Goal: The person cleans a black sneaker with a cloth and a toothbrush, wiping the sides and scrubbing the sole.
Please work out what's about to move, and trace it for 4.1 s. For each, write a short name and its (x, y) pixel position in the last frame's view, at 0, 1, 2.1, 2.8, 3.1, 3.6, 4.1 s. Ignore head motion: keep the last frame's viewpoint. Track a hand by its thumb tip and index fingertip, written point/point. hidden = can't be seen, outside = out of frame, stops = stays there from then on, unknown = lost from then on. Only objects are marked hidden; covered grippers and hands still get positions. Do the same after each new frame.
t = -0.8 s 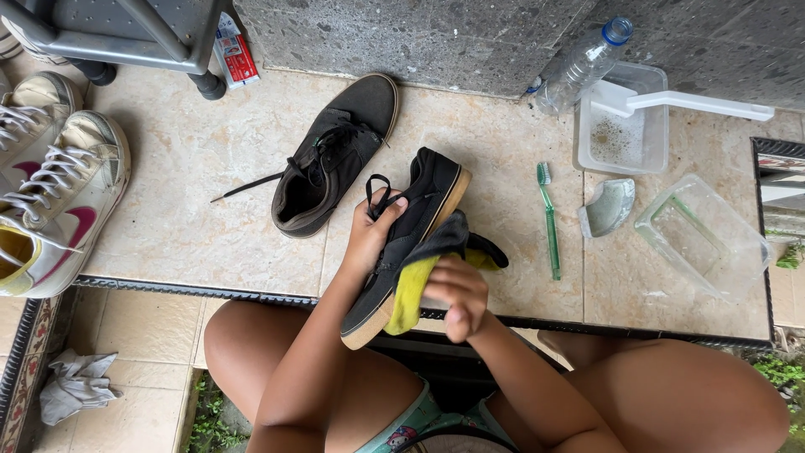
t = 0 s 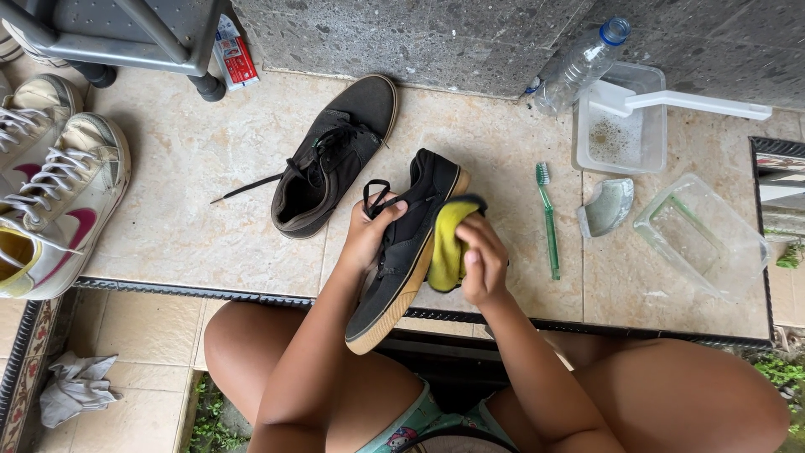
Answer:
black sneaker with tan and green sole: (406, 249) (395, 269) (381, 251) (377, 250) (375, 248) (386, 254) (396, 257)
yellow and grey cloth: (450, 242) (463, 237) (458, 235) (442, 247) (435, 248) (447, 223) (458, 238)
left hand: (405, 203)/(405, 206) (382, 226)/(382, 219) (380, 217)/(388, 219) (324, 245)/(332, 245) (332, 239)/(341, 238) (369, 199)/(381, 198) (366, 211)/(376, 207)
right hand: (474, 253)/(449, 234) (485, 210)/(463, 188) (424, 257)/(411, 240) (414, 280)/(395, 275) (398, 299)/(390, 267) (422, 244)/(429, 221) (451, 217)/(458, 207)

